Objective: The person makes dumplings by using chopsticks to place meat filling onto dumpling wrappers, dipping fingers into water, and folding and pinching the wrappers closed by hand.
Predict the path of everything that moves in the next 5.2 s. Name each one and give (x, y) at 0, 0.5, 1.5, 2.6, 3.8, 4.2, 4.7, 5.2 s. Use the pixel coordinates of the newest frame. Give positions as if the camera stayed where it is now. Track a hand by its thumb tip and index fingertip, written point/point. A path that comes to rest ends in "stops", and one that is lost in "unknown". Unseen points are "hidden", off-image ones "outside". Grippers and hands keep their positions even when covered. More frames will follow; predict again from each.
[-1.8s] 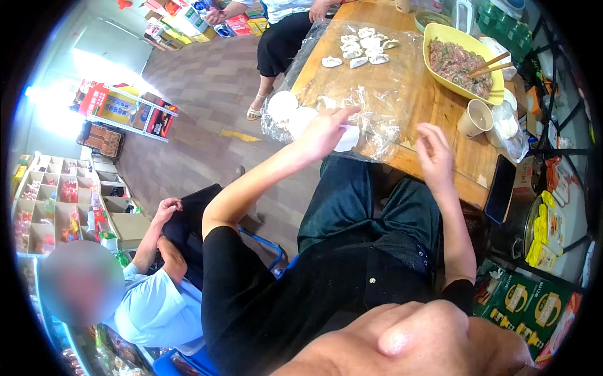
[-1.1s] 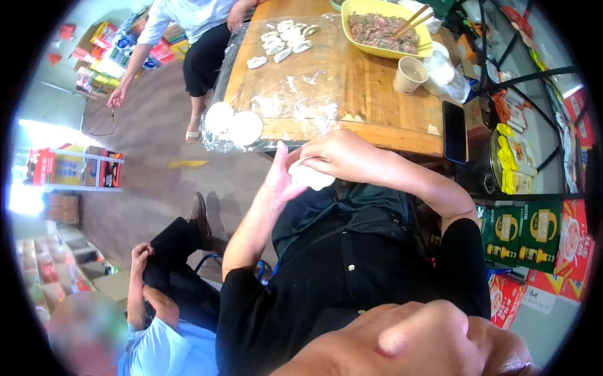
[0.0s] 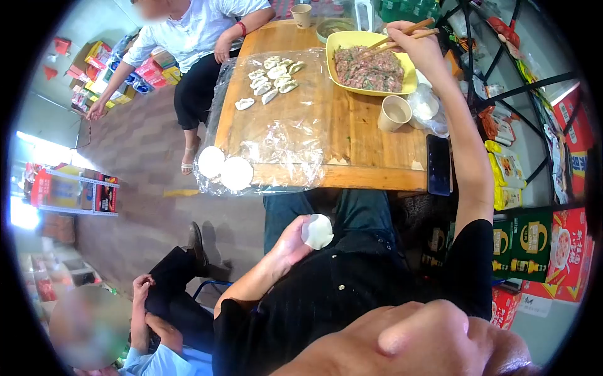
white dumpling wrapper: (318, 231) (315, 197) (330, 159) (338, 143) (324, 150) (324, 149) (322, 143) (321, 143)
pair of wooden chopsticks: (400, 38) (370, 42) (380, 56) (394, 123) (396, 67) (369, 61) (377, 62) (380, 117)
left hand: (308, 217)/(325, 219) (294, 189)/(314, 187) (294, 151)/(326, 149) (293, 126)/(333, 129) (290, 142)/(322, 138) (292, 140)/(321, 139) (288, 135)/(318, 135) (280, 135)/(318, 129)
right hand: (391, 31)/(388, 30) (364, 39)/(364, 40) (377, 50)/(373, 50) (418, 120)/(406, 120) (410, 60)/(402, 56) (368, 58)/(365, 57) (377, 58)/(370, 55) (416, 113)/(403, 96)

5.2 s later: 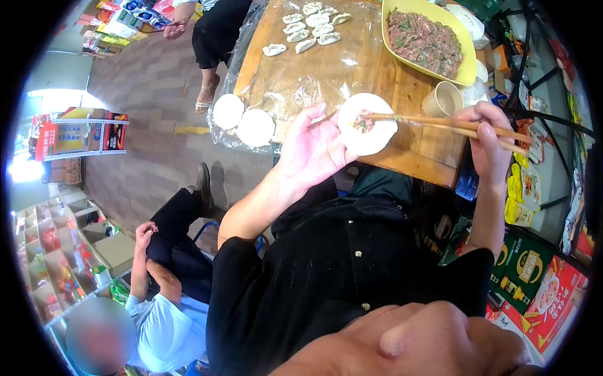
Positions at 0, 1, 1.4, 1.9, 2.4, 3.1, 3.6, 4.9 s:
white dumpling wrapper: (367, 124) (360, 140) (358, 144) (364, 140) (359, 132) (360, 134) (360, 134) (448, 189)
pair of wooden chopsticks: (448, 124) (439, 122) (427, 122) (445, 39) (449, 43) (439, 146) (488, 81) (490, 88)
left hand: (319, 104)/(365, 106) (316, 117)/(360, 121) (320, 121)/(359, 129) (327, 118)/(362, 123) (324, 112)/(359, 117) (317, 104)/(363, 116) (317, 108)/(361, 118) (457, 192)/(464, 165)
right hand: (484, 130)/(475, 104) (475, 114)/(460, 95) (458, 109)/(442, 91) (445, 32)/(441, 26) (457, 33)/(449, 27) (460, 159)/(443, 139) (520, 83)/(508, 66) (472, 187)/(450, 170)

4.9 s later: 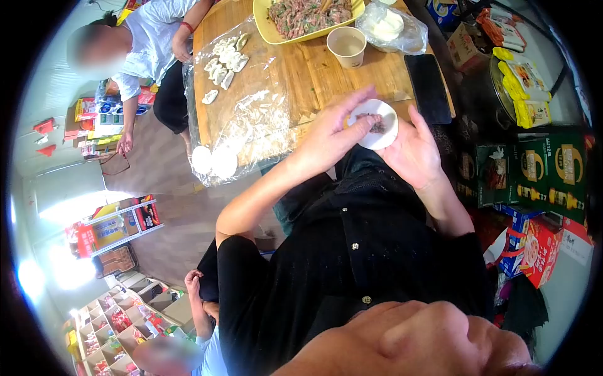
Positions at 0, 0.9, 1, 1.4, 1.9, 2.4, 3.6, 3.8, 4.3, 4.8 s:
white dumpling wrapper: (375, 124) (372, 116) (367, 118) (354, 114) (363, 102) (371, 103) (348, 108) (344, 111) (342, 115) (343, 118)
left hand: (373, 121)/(373, 90) (349, 85)/(359, 67) (356, 120)/(369, 94) (335, 138)/(335, 101) (343, 71)/(335, 52) (358, 51)/(342, 36) (338, 150)/(346, 127) (331, 145)/(340, 129) (339, 133)/(330, 127) (335, 120)/(329, 117)
right hand: (412, 106)/(373, 104) (409, 96)/(371, 96) (400, 95)/(362, 96) (391, 90)/(352, 94) (402, 80)/(362, 84) (410, 83)/(372, 85) (385, 84)/(345, 90) (379, 85)/(341, 92) (367, 99)/(335, 98) (350, 123)/(337, 106)

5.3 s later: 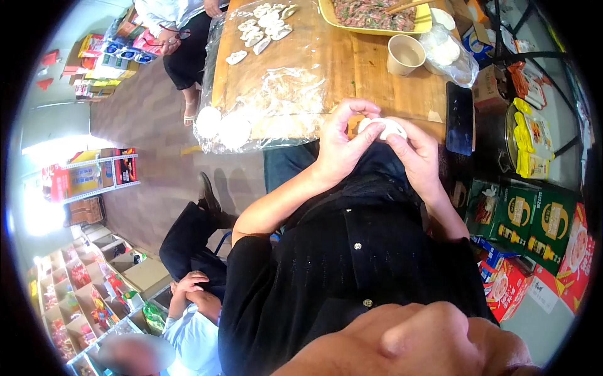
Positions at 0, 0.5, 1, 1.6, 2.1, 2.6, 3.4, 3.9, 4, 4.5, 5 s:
white dumpling wrapper: (383, 128) (350, 133) (292, 142) (262, 161) (276, 141) (281, 141) (288, 146) (291, 148) (291, 149) (283, 154) (284, 152)
left hand: (378, 125)/(373, 112) (349, 153)/(310, 90) (281, 146)/(257, 113) (273, 171)/(273, 118) (271, 144)/(284, 129) (273, 143)/(287, 129) (283, 147)/(289, 137) (294, 149)/(297, 145) (296, 152)/(298, 147) (284, 153)/(290, 149) (284, 153)/(284, 145)
right hand: (392, 136)/(383, 118) (373, 133)/(367, 123) (308, 137)/(304, 130) (270, 157)/(264, 150) (303, 138)/(297, 109) (301, 144)/(300, 110) (302, 144)/(299, 113) (305, 152)/(295, 125) (305, 152)/(296, 126) (298, 153)/(292, 126) (294, 149)/(289, 120)

